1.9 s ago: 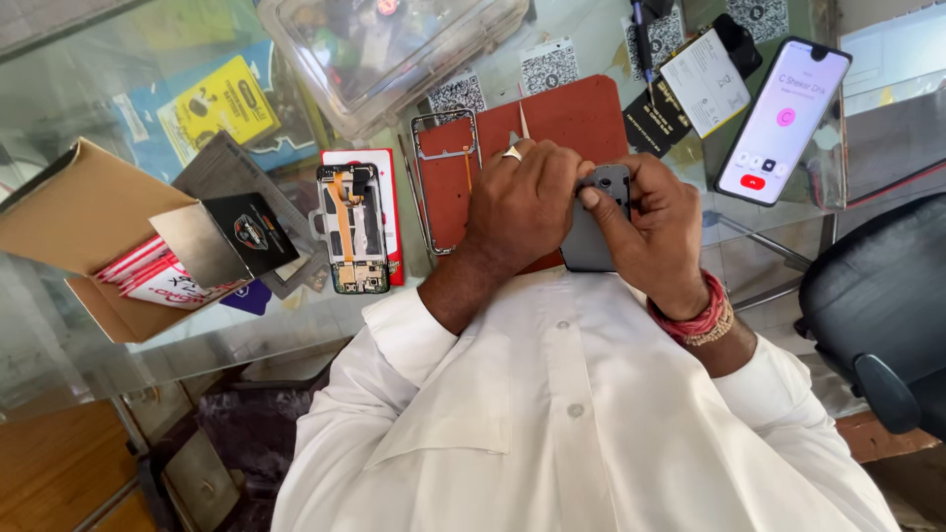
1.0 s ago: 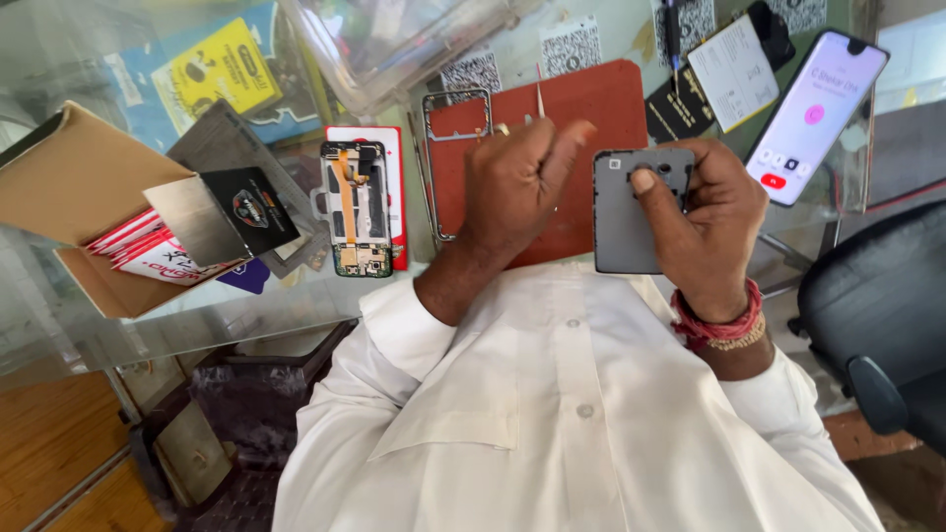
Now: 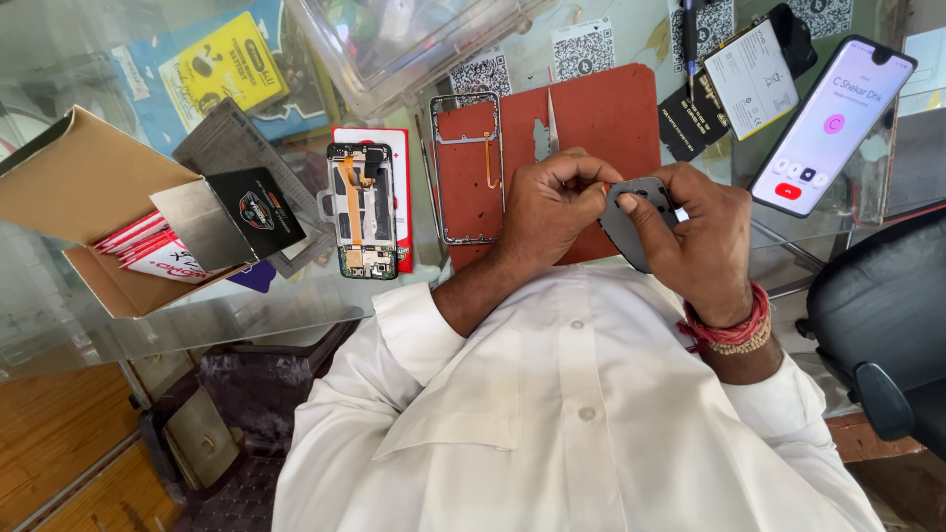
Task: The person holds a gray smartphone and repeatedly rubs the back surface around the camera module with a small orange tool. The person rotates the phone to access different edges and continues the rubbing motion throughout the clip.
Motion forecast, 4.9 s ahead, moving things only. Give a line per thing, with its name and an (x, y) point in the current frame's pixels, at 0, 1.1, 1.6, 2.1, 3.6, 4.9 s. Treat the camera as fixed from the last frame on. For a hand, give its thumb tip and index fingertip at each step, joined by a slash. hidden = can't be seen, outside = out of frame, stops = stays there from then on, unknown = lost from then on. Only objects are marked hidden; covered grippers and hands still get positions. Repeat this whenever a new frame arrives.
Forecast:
left hand: (600, 189)/(618, 183) (604, 178)/(608, 155) (614, 192)/(616, 166) (588, 152)/(608, 142) (600, 191)/(611, 183) (605, 196)/(614, 185)
right hand: (626, 196)/(640, 192) (636, 188)/(628, 175) (637, 197)/(638, 185) (717, 168)/(706, 176) (632, 191)/(640, 189) (642, 200)/(653, 198)

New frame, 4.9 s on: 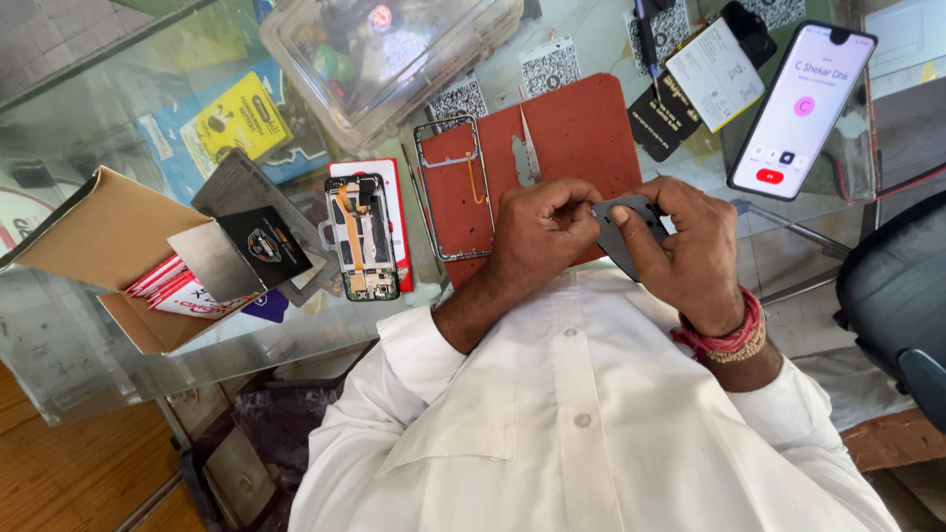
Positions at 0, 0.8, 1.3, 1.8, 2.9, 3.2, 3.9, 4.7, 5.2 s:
left hand: (587, 207)/(594, 195) (592, 217)/(595, 197) (590, 224)/(585, 210) (591, 227)/(586, 206) (564, 171)/(566, 185) (600, 196)/(607, 192) (601, 209)/(610, 206) stops
right hand: (619, 207)/(629, 204) (621, 211)/(625, 209) (603, 228)/(613, 205) (607, 220)/(611, 210) (619, 197)/(622, 189) (619, 197)/(630, 187) (621, 209)/(632, 202) (625, 209)/(636, 205) (627, 207)/(640, 204)

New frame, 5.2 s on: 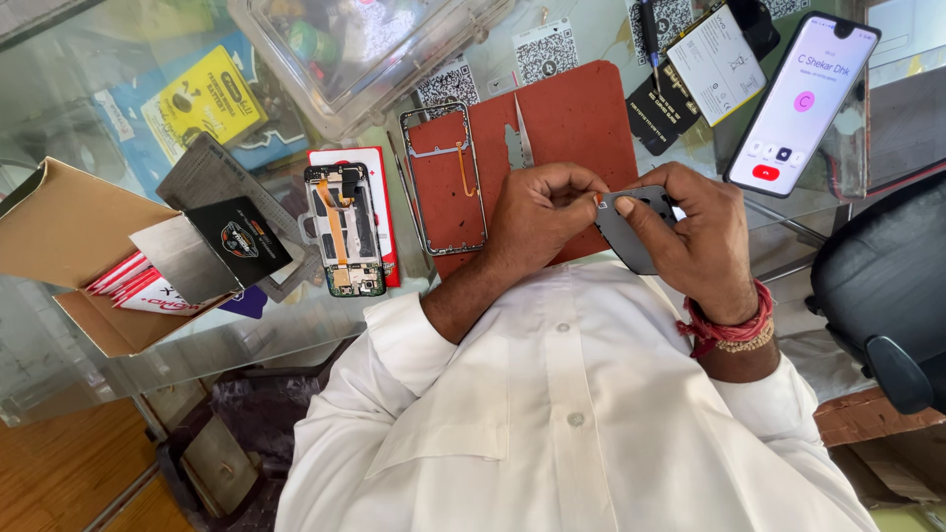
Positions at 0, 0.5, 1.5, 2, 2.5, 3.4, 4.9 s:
left hand: (595, 200)/(604, 196) (591, 199)/(604, 196) (607, 200)/(615, 195) (608, 202)/(613, 191) (603, 206)/(604, 193) (590, 178)/(593, 171) (603, 187)/(609, 171)
right hand: (622, 199)/(636, 196) (623, 200)/(633, 195) (633, 196)/(644, 193) (632, 195)/(645, 192) (630, 202)/(645, 199) (629, 196)/(642, 189) (627, 188)/(630, 178)

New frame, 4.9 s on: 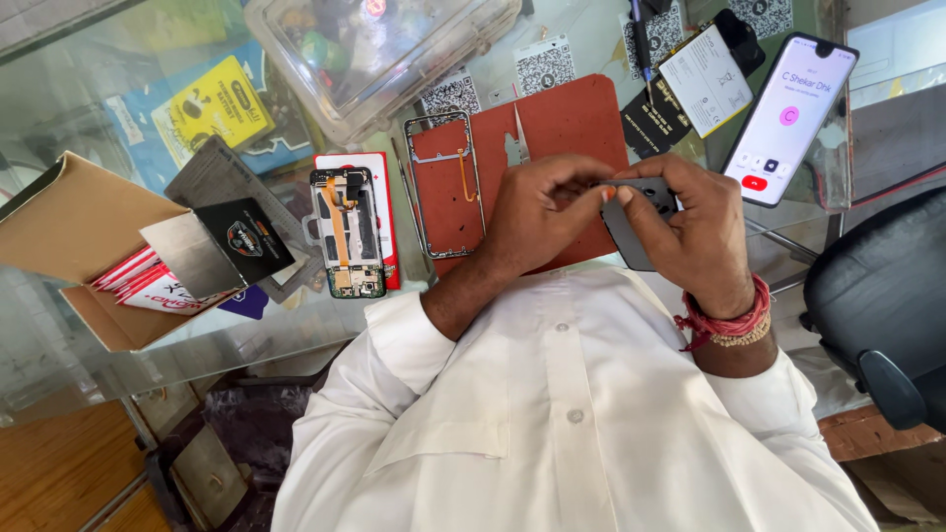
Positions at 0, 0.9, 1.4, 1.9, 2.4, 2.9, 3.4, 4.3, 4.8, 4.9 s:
left hand: (602, 190)/(608, 175) (590, 196)/(594, 187) (594, 198)/(597, 182) (599, 200)/(600, 190) stops

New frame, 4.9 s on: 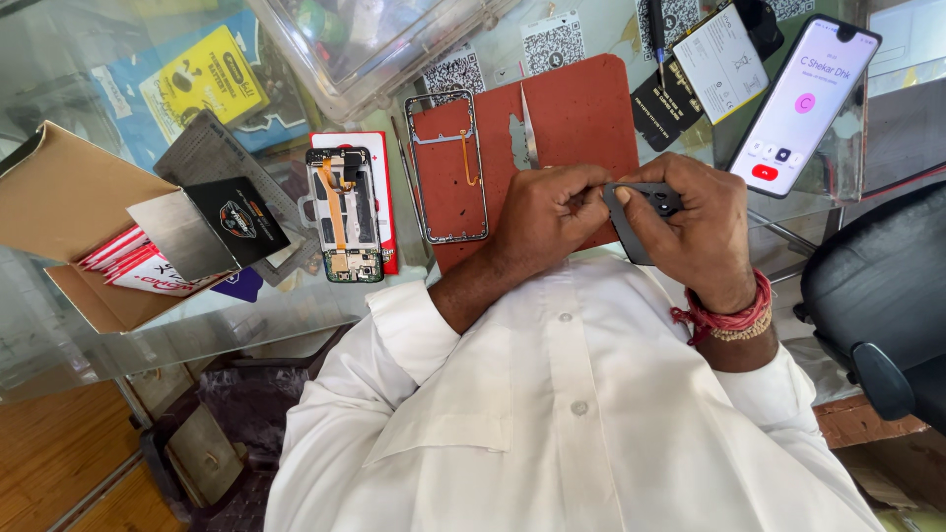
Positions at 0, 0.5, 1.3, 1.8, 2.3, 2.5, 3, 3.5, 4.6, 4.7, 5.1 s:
gray smartphone back cover: (639, 222) (639, 222) (638, 220) (641, 220) (641, 219) (643, 219) (654, 214) (653, 210) (658, 207) (656, 208) (653, 212)
left hand: (605, 194)/(606, 185) (599, 191)/(605, 179) (602, 182)/(601, 174) (608, 181)/(607, 171) (611, 180)/(610, 167) (611, 179)/(614, 168) (598, 152)/(604, 159) (633, 147)/(641, 138) (639, 162)/(656, 141) (653, 158)/(652, 139) (653, 156)/(645, 145)
right hand: (626, 190)/(631, 186) (627, 189)/(634, 185) (624, 189)/(634, 186) (626, 183)/(635, 181) (630, 179)/(639, 180) (628, 185)/(643, 184) (661, 175)/(674, 157) (668, 164)/(675, 151) (671, 160)/(681, 157) (674, 156)/(685, 153) (665, 165)/(675, 162)

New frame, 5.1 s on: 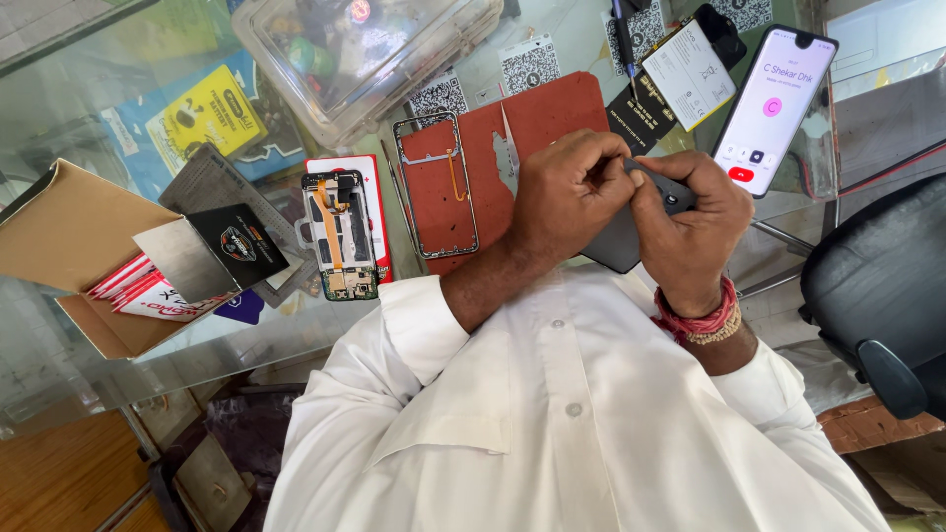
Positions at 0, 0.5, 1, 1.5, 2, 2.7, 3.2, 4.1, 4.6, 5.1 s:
gray smartphone back cover: (631, 217) (634, 218) (627, 220) (625, 220) (621, 210) (614, 213) (665, 192) (744, 175) (599, 212) (604, 213)
left hand: (627, 163)/(619, 154) (621, 174)/(619, 157) (613, 170)/(613, 152) (611, 171)/(606, 161) (547, 151)/(543, 168) (601, 156)/(596, 148) (556, 124)/(541, 143) (605, 124)/(614, 123) (597, 154)/(607, 149) (589, 165)/(606, 157)
right hand: (639, 172)/(648, 168) (641, 170)/(648, 172) (635, 176)/(642, 171) (629, 177)/(638, 171) (633, 164)/(637, 157) (618, 163)/(622, 154) (716, 133)/(713, 148) (844, 141)/(840, 147) (627, 173)/(632, 172) (613, 174)/(630, 178)

